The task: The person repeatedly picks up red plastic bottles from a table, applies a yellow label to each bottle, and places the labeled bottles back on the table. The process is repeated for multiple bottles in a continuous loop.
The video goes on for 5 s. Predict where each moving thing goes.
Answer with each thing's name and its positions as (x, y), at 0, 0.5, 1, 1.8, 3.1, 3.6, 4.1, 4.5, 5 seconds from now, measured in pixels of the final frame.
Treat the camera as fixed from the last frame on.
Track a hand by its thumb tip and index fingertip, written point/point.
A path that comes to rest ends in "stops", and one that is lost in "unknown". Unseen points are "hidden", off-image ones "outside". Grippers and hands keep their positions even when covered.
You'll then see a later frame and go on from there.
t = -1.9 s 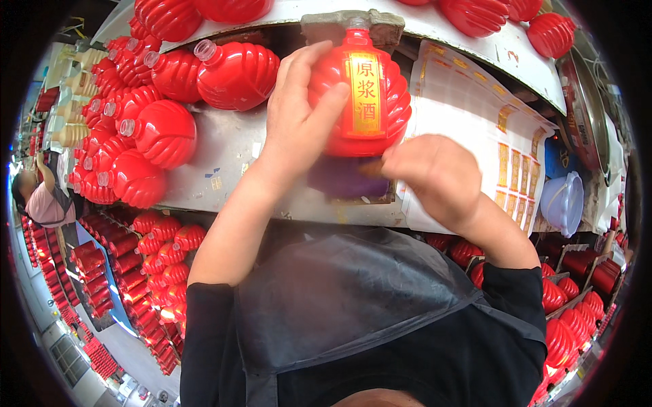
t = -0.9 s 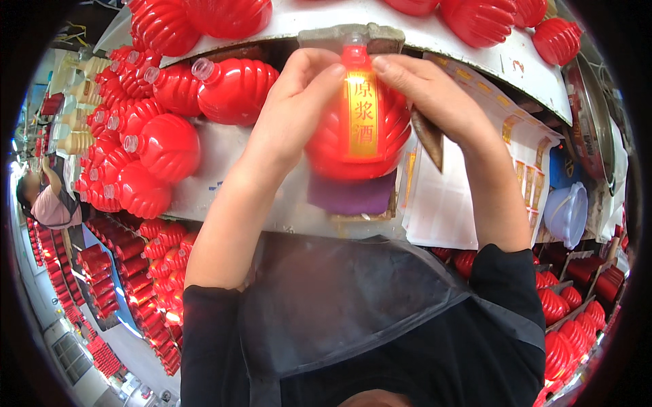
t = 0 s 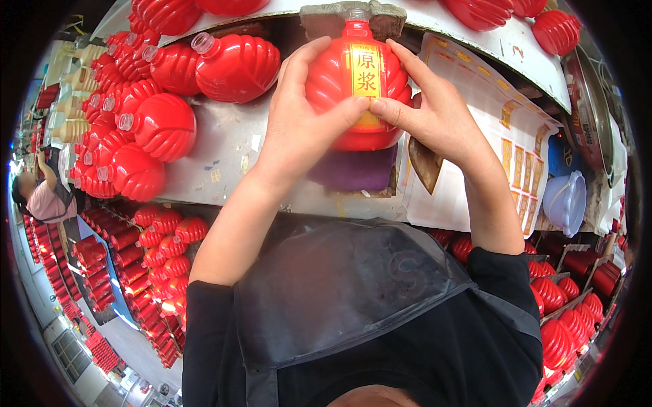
red ribbed plastic bottle: (359, 92) (359, 90) (361, 92) (359, 98) (362, 109) (363, 108) (360, 104) (357, 103) (365, 108)
brown flat scraper: (426, 163) (430, 155) (377, 36) (372, 43) (396, 116) (396, 58) (407, 54) (391, 94) (415, 71)
left hand: (363, 102)/(326, 47) (368, 113)/(324, 49) (361, 108)/(323, 48) (352, 45)/(344, 21) (338, 63)/(338, 31) (378, 109)/(329, 29) (341, 43)/(339, 25) (325, 39)/(335, 24) (372, 66)/(343, 29)
right hand: (372, 105)/(392, 50) (389, 73)/(390, 42) (391, 56)/(382, 36) (379, 46)/(370, 18) (410, 93)/(409, 69) (395, 66)/(389, 24) (410, 65)/(408, 48) (389, 95)/(388, 68) (419, 60)/(425, 40)

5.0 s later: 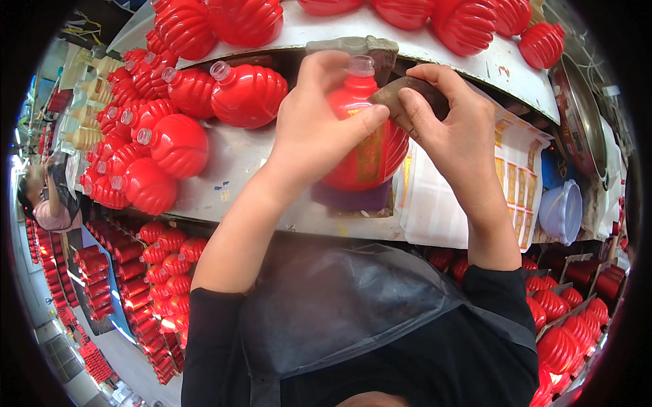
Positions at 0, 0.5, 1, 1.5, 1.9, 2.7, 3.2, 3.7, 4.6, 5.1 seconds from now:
red ribbed plastic bottle: (363, 134) (354, 126) (357, 117) (360, 116) (360, 118) (347, 143) (361, 170) (200, 290) (200, 276) (200, 276)
brown flat scraper: (405, 100) (372, 124) (339, 193) (399, 78) (399, 72) (382, 133) (457, 108) (419, 83) (282, 92) hidden
red ribbed plastic bottle: (249, 96) (249, 96) (249, 96) (249, 96) (249, 96) (249, 96) (249, 96) (249, 96) (249, 103) (586, 88)
left hand: (368, 97)/(344, 63) (338, 70)/(332, 58) (333, 62)/(340, 65) (362, 134)/(319, 87) (350, 104)/(323, 70) (349, 49)/(354, 59) (372, 130)/(358, 123) (182, 284)/(185, 292) (161, 245)/(159, 243) (173, 114)/(167, 122)
right hand: (409, 90)/(414, 70) (391, 140)/(391, 137) (362, 197)/(352, 184) (403, 68)/(403, 45) (396, 57)/(399, 44) (387, 134)/(384, 104) (458, 90)/(458, 68) (411, 53)/(394, 44) (237, 72)/(254, 54) unknown

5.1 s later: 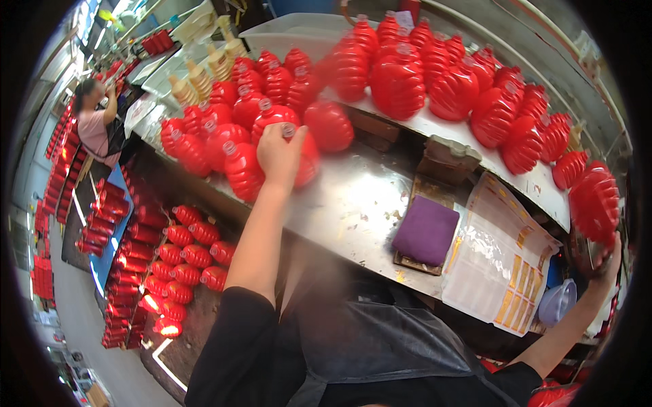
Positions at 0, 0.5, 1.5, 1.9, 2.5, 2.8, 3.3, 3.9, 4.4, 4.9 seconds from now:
brown flat scraper: hidden hidden (603, 255) (487, 248) (475, 294) (490, 290) (481, 296) (483, 290) (481, 292) (473, 297)
red ribbed plastic bottle: (594, 201) (587, 228) (595, 210) (463, 223) (449, 195) stops
red ribbed plastic bottle: (298, 159) (331, 167) (348, 160) stops
yellow label with characters: hidden hidden (537, 233) (537, 233) (502, 241) (498, 251) (495, 253) (496, 251) stops
left hand: (303, 128)/(291, 131) (327, 136)/(323, 137) (424, 207)/(440, 185) (464, 240)/(483, 194) (437, 167)/(427, 136) (467, 277)/(530, 223) (439, 307)/(472, 278) (444, 297)/(465, 270) (447, 297)/(457, 271) (449, 321)/(453, 289)
right hand: (616, 232)/(610, 230) (594, 244)/(594, 246) (616, 218)/(615, 219) (483, 190)/(478, 184) (490, 268)/(491, 255) (500, 257)/(506, 245) (489, 265)/(492, 258) (492, 261)/(495, 254) (491, 261)/(495, 255) (484, 269)/(486, 260)

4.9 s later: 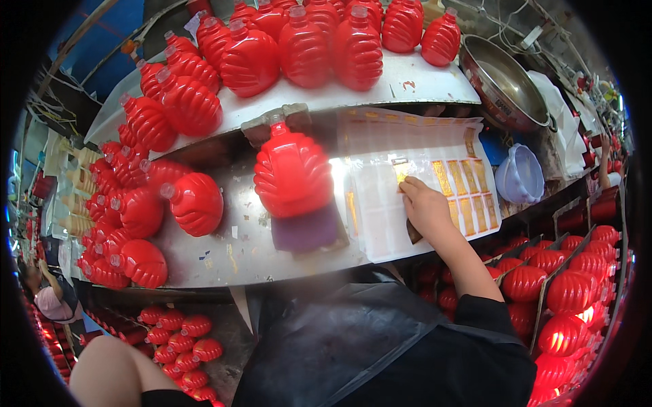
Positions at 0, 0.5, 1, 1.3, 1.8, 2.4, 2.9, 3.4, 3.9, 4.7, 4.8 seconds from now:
brown flat scraper: (414, 231) (421, 240) (434, 256) (427, 205) (357, 152) (349, 170) (343, 182) (363, 200) (352, 215) stops
yellow label with characters: (401, 174) (393, 226) (372, 234) (341, 188) (280, 113) (277, 165) (275, 161) (281, 165) stops
left hand: (240, 382)/(236, 345) (231, 230)/(264, 222) (367, 243)/(378, 206) (334, 200)/(332, 199) (275, 171)/(264, 157) (296, 157)/(268, 138) (309, 188)/(263, 151) (278, 180)/(266, 152) (297, 187)/(271, 152) stops
right hand: (407, 198)/(403, 188) (400, 262)/(398, 241) (393, 217)/(387, 219) (373, 157)/(369, 162) (315, 110)/(306, 106) (322, 223)/(303, 204) (302, 158)/(287, 139) (325, 161)/(319, 129) (316, 181)/(314, 132) (313, 180)/(314, 132) (313, 175)/(314, 132)

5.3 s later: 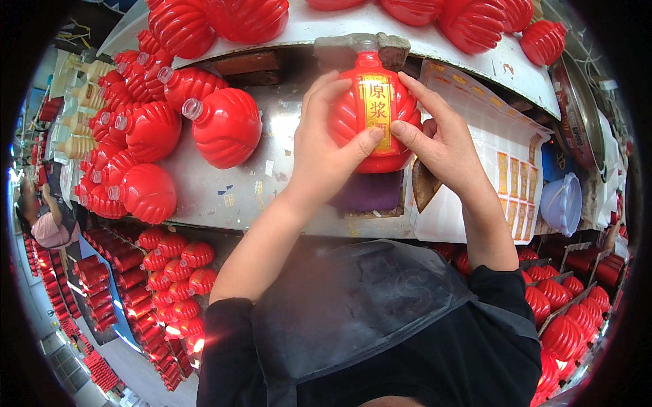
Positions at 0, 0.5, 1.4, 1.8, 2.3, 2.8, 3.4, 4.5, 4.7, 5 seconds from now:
brown flat scraper: (425, 184) (425, 185) (375, 179) (379, 124) (420, 172) (429, 124) (400, 84) (427, 80) (397, 83) (402, 81)
red ribbed plastic bottle: (374, 115) (373, 115) (375, 115) (369, 119) (372, 125) (377, 135) stops
yellow label with characters: (377, 111) (377, 111) (377, 113) (375, 114) (379, 125) (382, 143) stops
left hand: (379, 134)/(343, 82) (378, 134)/(344, 83) (353, 119)/(344, 83) (349, 111)/(335, 76) (369, 86)/(354, 70) (358, 86)/(361, 82) (385, 120)/(357, 73) (343, 82)/(352, 78) (351, 85)/(354, 78) (387, 98)/(358, 77)
right hand: (396, 125)/(402, 76) (398, 122)/(402, 79) (400, 189)/(391, 179) (396, 139)/(386, 113) (395, 129)/(384, 94) (427, 113)/(420, 94) (404, 92)/(400, 60) (419, 96)/(421, 66) (402, 90)/(397, 58) (410, 86)/(409, 65)

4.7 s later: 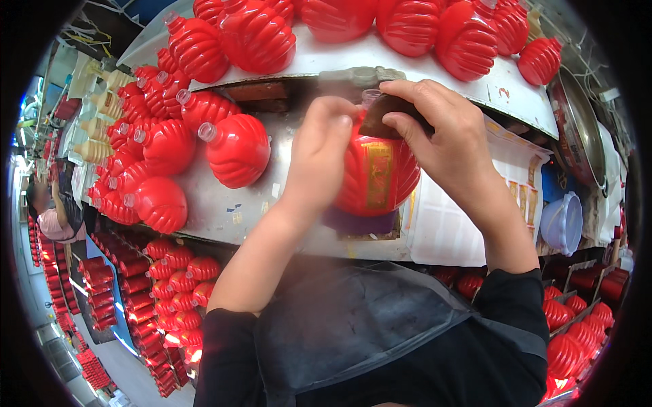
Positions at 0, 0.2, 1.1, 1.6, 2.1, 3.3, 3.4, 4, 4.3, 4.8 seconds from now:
brown flat scraper: (389, 115) (396, 112) (357, 188) (376, 100) (392, 184) (299, 106) (294, 104) (302, 100) (307, 101) (303, 111)
red ribbed plastic bottle: (374, 165) (374, 166) (372, 141) (373, 152) (385, 150) (213, 317) stops
red ribbed plastic bottle: (237, 150) (237, 150) (237, 150) (237, 150) (237, 150) (237, 150) (237, 150) (255, 140) (257, 139) (251, 144)
yellow label with characters: (378, 175) (380, 175) (374, 138) (376, 155) (395, 138) hidden hidden hidden hidden hidden
left hand: (350, 117)/(354, 110) (383, 129)/(357, 109) (338, 103)/(351, 99) (377, 131)/(350, 94) (376, 94)/(360, 75) (206, 319)/(209, 325) (206, 316)/(209, 321) (207, 291)/(202, 293) (207, 285)/(191, 285) (200, 262)/(196, 259)
right hand: (395, 121)/(389, 92) (404, 117)/(402, 97) (381, 203)/(370, 203) (377, 95)/(370, 76) (412, 169)/(407, 174) (234, 82)/(228, 46) (231, 85)/(227, 52) (250, 82)/(264, 68) (254, 80)/(267, 67) (248, 87)/(261, 73)

